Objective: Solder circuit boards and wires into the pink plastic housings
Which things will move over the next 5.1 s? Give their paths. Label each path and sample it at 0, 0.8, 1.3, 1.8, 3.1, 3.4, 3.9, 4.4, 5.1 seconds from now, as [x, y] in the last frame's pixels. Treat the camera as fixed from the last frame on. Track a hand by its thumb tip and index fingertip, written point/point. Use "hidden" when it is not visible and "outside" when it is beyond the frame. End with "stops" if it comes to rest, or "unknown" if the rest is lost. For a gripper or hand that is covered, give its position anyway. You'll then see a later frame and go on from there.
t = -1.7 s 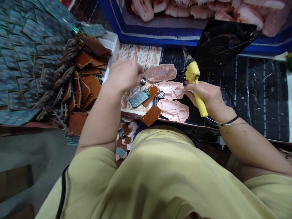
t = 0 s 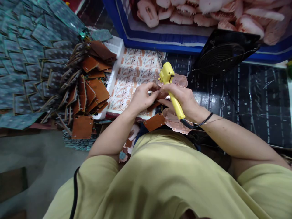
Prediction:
yellow soldering gun: [168, 79] [196, 84] [214, 87] [205, 87] [219, 84] [219, 86] [207, 91] [210, 91] [218, 98]
left hand: [159, 92]/[159, 93] [169, 77]/[172, 77] [166, 79]/[170, 79] [167, 79]/[170, 79] [167, 80]/[169, 80] [169, 78]/[171, 78] [170, 84]/[168, 84] stops

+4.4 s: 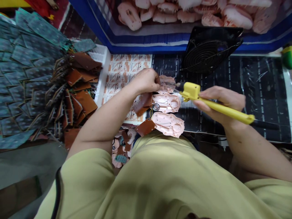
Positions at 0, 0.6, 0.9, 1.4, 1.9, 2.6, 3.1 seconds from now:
yellow soldering gun: [194, 93] [203, 99] [191, 97] [202, 93] [194, 100] [187, 105] [158, 113]
pink plastic housing: [164, 84] [164, 84] [164, 84] [164, 84] [164, 84] [164, 84] [137, 96]
pink plastic housing: [167, 103] [167, 103] [167, 103] [167, 103] [167, 103] [166, 103] [141, 115]
pink plastic housing: [168, 124] [168, 124] [168, 124] [168, 124] [168, 124] [167, 117] [142, 128]
brown and green circuit board with wires: [146, 127] [146, 127] [146, 127] [146, 127] [146, 127] [157, 132] [130, 139]
brown and green circuit board with wires: [143, 109] [143, 109] [143, 109] [143, 109] [143, 109] [150, 107] hidden
brown and green circuit board with wires: [143, 100] [142, 100] [142, 100] [143, 100] [143, 101] [148, 102] [122, 121]
left hand: [158, 88]/[158, 86] [157, 87]/[157, 86] [159, 88]/[156, 86] [159, 88]/[157, 86] [157, 86]/[156, 82] [157, 129]/[156, 97] [129, 129]/[129, 112]
right hand: [192, 103]/[199, 100] [198, 110]/[210, 92] [188, 106]/[193, 93] [195, 102]/[199, 89] unknown

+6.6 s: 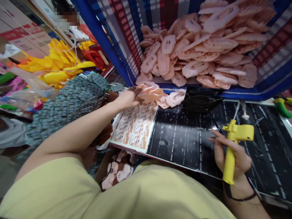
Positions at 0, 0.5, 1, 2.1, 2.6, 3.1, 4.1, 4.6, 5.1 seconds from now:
yellow soldering gun: [235, 136] [227, 136] [186, 140] [193, 136] [193, 135] [193, 136] [193, 137] [193, 136] [195, 135]
pink plastic housing: hidden [159, 128] [167, 148] [160, 155] stops
brown and green circuit board with wires: hidden hidden hidden hidden hidden hidden hidden [111, 85] [128, 101]
bunch of pink plastic housings: hidden [147, 104] [149, 99] [144, 104] stops
right hand: [211, 143]/[215, 141] [199, 146]/[206, 142] [172, 157]/[176, 147] [178, 152]/[181, 145] [181, 147]/[181, 143] stops

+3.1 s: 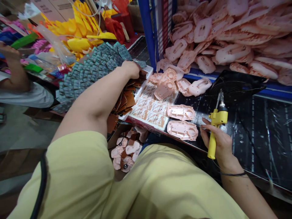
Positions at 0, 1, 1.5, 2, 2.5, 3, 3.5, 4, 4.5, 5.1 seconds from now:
yellow soldering gun: [217, 120] [217, 122] [217, 120] [221, 119] [229, 119] [223, 123] [203, 122] [237, 139] [224, 156] [219, 148]
brown and green circuit board with wires: hidden hidden [136, 56] [163, 69] [193, 137] [189, 133] [159, 131] [161, 131] stops
left hand: [141, 76]/[142, 72] [145, 67]/[141, 60] [141, 58]/[137, 51] [164, 71]/[162, 54] [202, 127]/[202, 127] [200, 124]/[195, 124] [181, 121]/[183, 119] [178, 123]/[180, 124] [180, 125]/[178, 126] [181, 122]/[180, 123]
right hand: [200, 129]/[202, 126] [201, 129]/[202, 126] [200, 130]/[201, 127] [201, 128]/[205, 126] [201, 137]/[214, 132] [192, 133]/[201, 133] [187, 139]/[192, 128] [216, 152]/[221, 144] [219, 163]/[229, 153] [213, 156]/[221, 157]

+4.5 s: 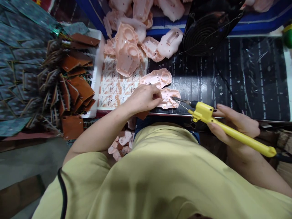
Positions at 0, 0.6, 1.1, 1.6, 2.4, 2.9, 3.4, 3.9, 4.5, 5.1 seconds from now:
yellow soldering gun: [207, 115] [201, 109] [214, 106] [203, 107] [211, 105] [204, 112] [208, 111] [211, 95] [204, 90] [202, 89]
pink plastic housing: [156, 78] [156, 78] [156, 78] [156, 78] [156, 78] [156, 78] [156, 78] [156, 78] [158, 79] [166, 81]
left hand: [159, 100]/[158, 102] [159, 96]/[160, 98] [159, 97]/[159, 98] [159, 96]/[159, 98] [160, 97]/[160, 99] [162, 100]/[160, 101] [163, 101]/[161, 101] [162, 100]/[161, 100] [152, 82]/[153, 77] [150, 86]/[150, 88]
right hand: [203, 123]/[210, 111] [197, 118]/[204, 117] [209, 116]/[217, 112] [200, 115]/[208, 110] [206, 112]/[220, 95] [202, 121]/[210, 111] [206, 119]/[214, 117] [203, 115]/[208, 93] [191, 103]/[189, 100] [188, 104]/[188, 101]

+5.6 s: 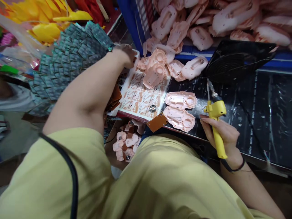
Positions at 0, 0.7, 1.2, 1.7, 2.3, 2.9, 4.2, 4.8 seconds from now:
yellow soldering gun: [215, 112] [223, 108] [224, 105] [227, 105] [216, 110] [204, 91] [232, 123] [230, 126]
pink plastic housing: [181, 100] [181, 100] [181, 100] [181, 100] [181, 100] [186, 104] [188, 105] [188, 105]
brown and green circuit board with wires: hidden [164, 75] [183, 107] [189, 118] [169, 115] hidden hidden hidden
right hand: [201, 122]/[201, 120] [199, 121]/[204, 118] [193, 125]/[205, 121] [194, 122]/[209, 118] [187, 125]/[196, 120] [191, 108]/[194, 100] [221, 131]/[233, 130] [223, 133]/[236, 130]

